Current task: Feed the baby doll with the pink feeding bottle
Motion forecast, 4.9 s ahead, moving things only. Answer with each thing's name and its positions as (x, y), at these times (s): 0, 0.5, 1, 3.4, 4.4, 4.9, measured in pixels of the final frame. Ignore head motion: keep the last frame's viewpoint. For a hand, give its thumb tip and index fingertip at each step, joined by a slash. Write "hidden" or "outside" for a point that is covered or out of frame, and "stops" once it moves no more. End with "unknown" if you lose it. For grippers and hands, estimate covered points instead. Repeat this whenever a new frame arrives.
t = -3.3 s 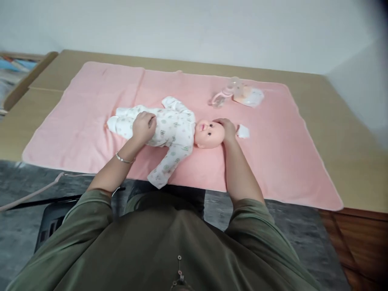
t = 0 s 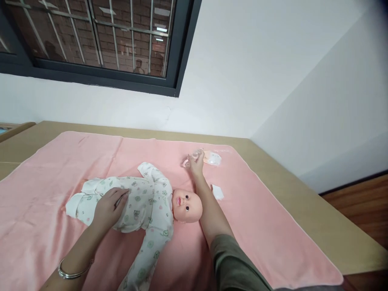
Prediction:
pink feeding bottle: (190, 161) (190, 161) (190, 161) (193, 160) (204, 163) (175, 188)
clear bottle cap: (198, 154) (199, 155) (199, 153) (213, 171) stops
left hand: (126, 194)/(130, 192) (126, 193)/(129, 191) (125, 193)/(128, 190) (126, 192)/(129, 190) (125, 193)/(127, 189) (144, 225)/(136, 199)
right hand: (190, 155)/(197, 149) (191, 154)/(197, 149) (189, 154)/(197, 149) (188, 163)/(192, 158) (190, 161)/(192, 145) (160, 188)/(166, 176)

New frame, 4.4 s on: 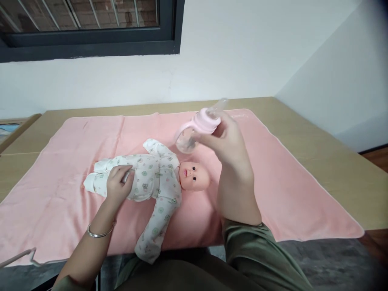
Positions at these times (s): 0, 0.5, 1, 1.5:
pink feeding bottle: (199, 128) (168, 162) (203, 130) (203, 132)
left hand: (132, 171)/(133, 168) (149, 197)/(139, 176) (141, 207)/(126, 189) (149, 216)/(147, 204)
right hand: (191, 130)/(194, 111) (161, 164)/(167, 151) (197, 128)/(204, 125) unknown

